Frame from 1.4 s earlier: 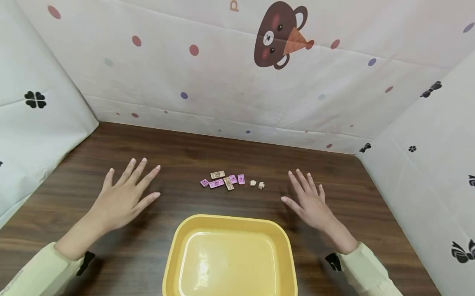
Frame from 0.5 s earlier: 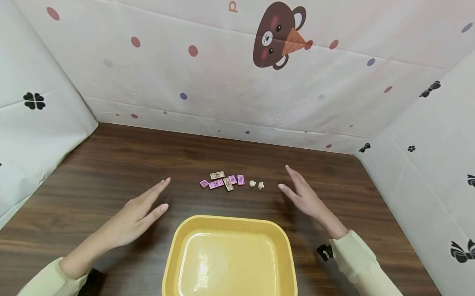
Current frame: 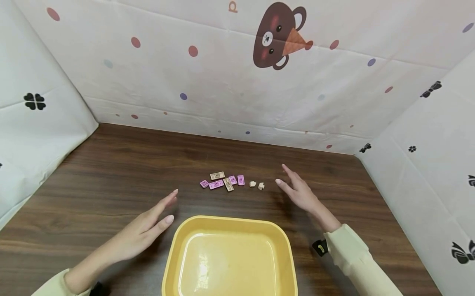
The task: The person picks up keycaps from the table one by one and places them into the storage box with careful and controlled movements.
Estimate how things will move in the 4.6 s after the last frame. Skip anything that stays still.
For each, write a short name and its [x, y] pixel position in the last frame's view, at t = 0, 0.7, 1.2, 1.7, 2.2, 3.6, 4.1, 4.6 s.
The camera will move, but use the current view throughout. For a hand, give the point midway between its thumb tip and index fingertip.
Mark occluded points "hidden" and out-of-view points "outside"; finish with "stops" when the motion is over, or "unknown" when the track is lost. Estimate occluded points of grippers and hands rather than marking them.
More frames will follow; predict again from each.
small beige keycap: [261, 186] [261, 186] [261, 186] [261, 186] [261, 186] [266, 189] [264, 202] [257, 223]
left hand: [174, 205] [181, 224] [185, 230] [186, 234] stops
right hand: [281, 172] [275, 173] [269, 175] [261, 182] [261, 187] [266, 189] [264, 204] [258, 226]

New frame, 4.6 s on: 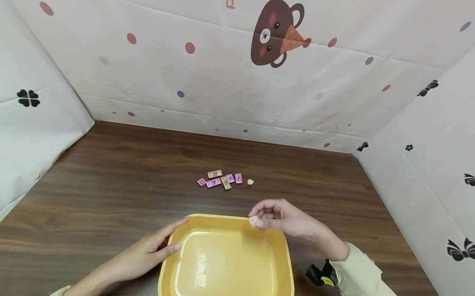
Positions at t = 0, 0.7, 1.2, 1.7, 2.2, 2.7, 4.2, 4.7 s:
small beige keycap: [254, 221] [237, 253] [234, 260] stops
right hand: [255, 224] [237, 258] [235, 264] [235, 266] [231, 263] [231, 256] [244, 207] [246, 195]

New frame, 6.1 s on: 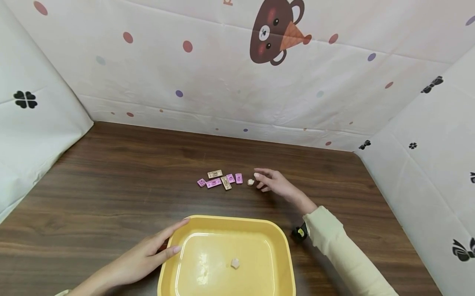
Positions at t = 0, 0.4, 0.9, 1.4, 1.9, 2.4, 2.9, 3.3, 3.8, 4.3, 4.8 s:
small beige keycap: [251, 182] [251, 182] [251, 182] [250, 182] [251, 184] [253, 184] [257, 180] [258, 179] [260, 185] [257, 195] [255, 208]
right hand: [256, 173] [254, 178] [251, 182] [251, 183] [251, 185] [253, 186] [258, 181] [260, 181] [261, 186] [259, 197] [258, 211]

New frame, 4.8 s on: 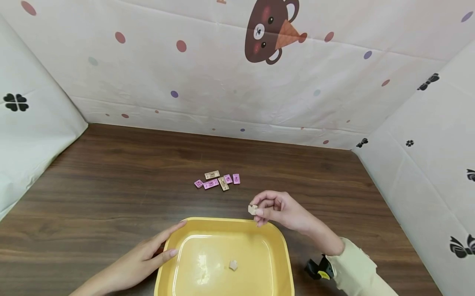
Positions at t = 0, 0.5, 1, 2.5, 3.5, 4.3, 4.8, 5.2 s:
small beige keycap: [252, 210] [249, 226] [243, 244] [237, 257] stops
right hand: [256, 213] [251, 230] [246, 247] [238, 261] [239, 260] [236, 254] [233, 246] [234, 237]

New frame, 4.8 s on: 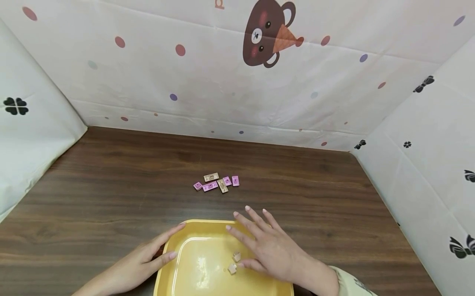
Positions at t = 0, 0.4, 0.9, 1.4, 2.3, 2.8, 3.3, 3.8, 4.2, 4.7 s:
right hand: [233, 248] [233, 239] [235, 228] [234, 217] [235, 199] [236, 185] [238, 174] [239, 168] stops

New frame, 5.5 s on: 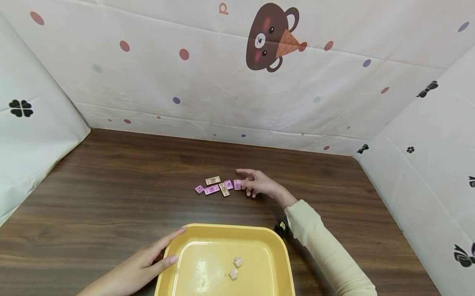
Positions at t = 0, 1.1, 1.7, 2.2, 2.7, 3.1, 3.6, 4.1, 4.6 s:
right hand: [237, 177] [239, 189] [237, 190] [239, 190] [242, 185] [242, 183] [242, 183] [245, 186] [244, 189]

